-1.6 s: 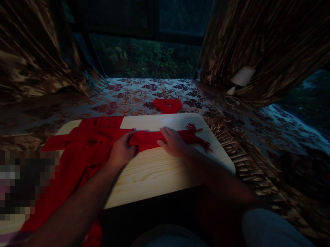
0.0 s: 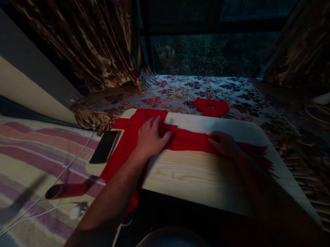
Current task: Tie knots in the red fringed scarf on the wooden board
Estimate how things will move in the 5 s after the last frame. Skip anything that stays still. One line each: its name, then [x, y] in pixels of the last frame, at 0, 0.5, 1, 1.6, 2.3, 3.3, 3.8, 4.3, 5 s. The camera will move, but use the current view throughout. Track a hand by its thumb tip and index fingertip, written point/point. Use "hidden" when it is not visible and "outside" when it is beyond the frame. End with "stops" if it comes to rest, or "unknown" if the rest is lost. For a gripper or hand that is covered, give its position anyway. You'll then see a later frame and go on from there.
red fringed scarf: [186, 141] [184, 140] [184, 137] [184, 136] [183, 136] [183, 137] [184, 137] [183, 137] [197, 141]
left hand: [168, 134]/[160, 117] [133, 132]/[122, 123] [99, 153]/[102, 149] [103, 158]/[105, 150] [99, 153]/[103, 147] [102, 147]/[99, 142] [105, 142]/[97, 139] unknown

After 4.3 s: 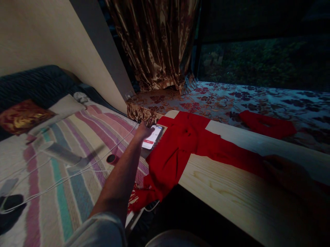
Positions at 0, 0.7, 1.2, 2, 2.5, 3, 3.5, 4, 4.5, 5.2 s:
red fringed scarf: [224, 150] [245, 159] [242, 158] [244, 159] [243, 159] [244, 158] [243, 156] [246, 160] [239, 158] [244, 151]
right hand: [262, 161]/[261, 161] [270, 163]/[269, 166] [296, 181]/[298, 182] [328, 194]/[323, 188] outside [288, 190]/[286, 175] [312, 170]/[298, 164] outside [275, 176]/[250, 161] [320, 165]/[311, 158]

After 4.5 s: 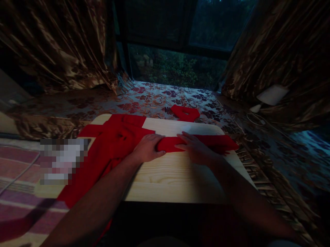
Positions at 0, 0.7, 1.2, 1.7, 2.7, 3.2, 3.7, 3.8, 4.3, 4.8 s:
red fringed scarf: [169, 144] [172, 138] [173, 138] [168, 141] [168, 132] [171, 136] [173, 137] [174, 137] [166, 136] [172, 130]
left hand: [165, 152]/[164, 137] [161, 148]/[162, 133] [154, 143]/[156, 131] [162, 146]/[165, 133] [149, 138]/[151, 125] [152, 139]/[152, 128] [153, 141]/[154, 132] [154, 142]/[154, 134] [155, 139]/[157, 139] [159, 142]/[160, 130]
right hand: [189, 148]/[175, 144] [205, 132]/[202, 129] [193, 137]/[197, 125] [165, 150]/[167, 132] unknown

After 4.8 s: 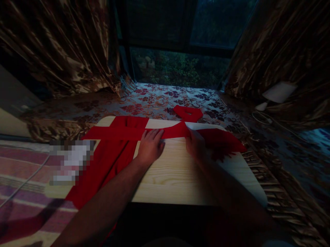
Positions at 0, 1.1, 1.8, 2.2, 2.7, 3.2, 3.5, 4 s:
red fringed scarf: [174, 131] [181, 139] [187, 145] [174, 133] [169, 134] stops
left hand: [162, 143]/[163, 131] [167, 136]/[167, 147] [172, 140]/[171, 139] [148, 129]/[145, 125] [142, 127]/[145, 122] [145, 129]/[148, 123] [148, 130]/[148, 122] [150, 132]/[149, 123]

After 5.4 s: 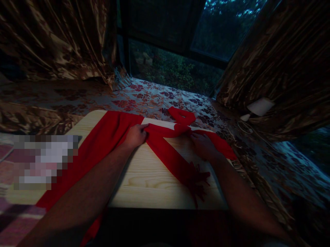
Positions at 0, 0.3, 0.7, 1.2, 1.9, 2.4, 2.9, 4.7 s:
red fringed scarf: [166, 132] [166, 131] [168, 134] [170, 125] [169, 130] [169, 130] [170, 130] [199, 145]
left hand: [145, 131]/[147, 124] [143, 130]/[147, 123] [145, 132]/[150, 123] [142, 128]/[146, 121] [148, 132]/[148, 127] [148, 132]/[148, 128] [150, 132]/[148, 125] [163, 125]/[164, 126]
right hand: [194, 144]/[190, 138] [197, 138]/[199, 136] [194, 138]/[192, 131] [202, 124]/[203, 118] [200, 134]/[201, 133] [199, 128]/[198, 130] unknown

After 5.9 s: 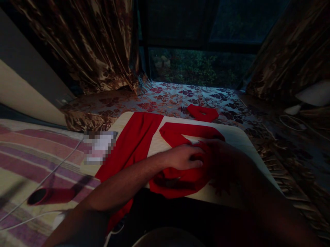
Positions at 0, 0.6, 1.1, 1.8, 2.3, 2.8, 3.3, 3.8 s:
red fringed scarf: [186, 137] [185, 145] [188, 145] [187, 148] [187, 148] [188, 144] stops
left hand: [203, 164]/[205, 159] [198, 175]/[185, 172] [197, 182]/[190, 166] [176, 157]/[174, 154] [171, 128]/[166, 128] [173, 127]/[170, 117] [171, 127]/[172, 120] [170, 127]/[171, 122]

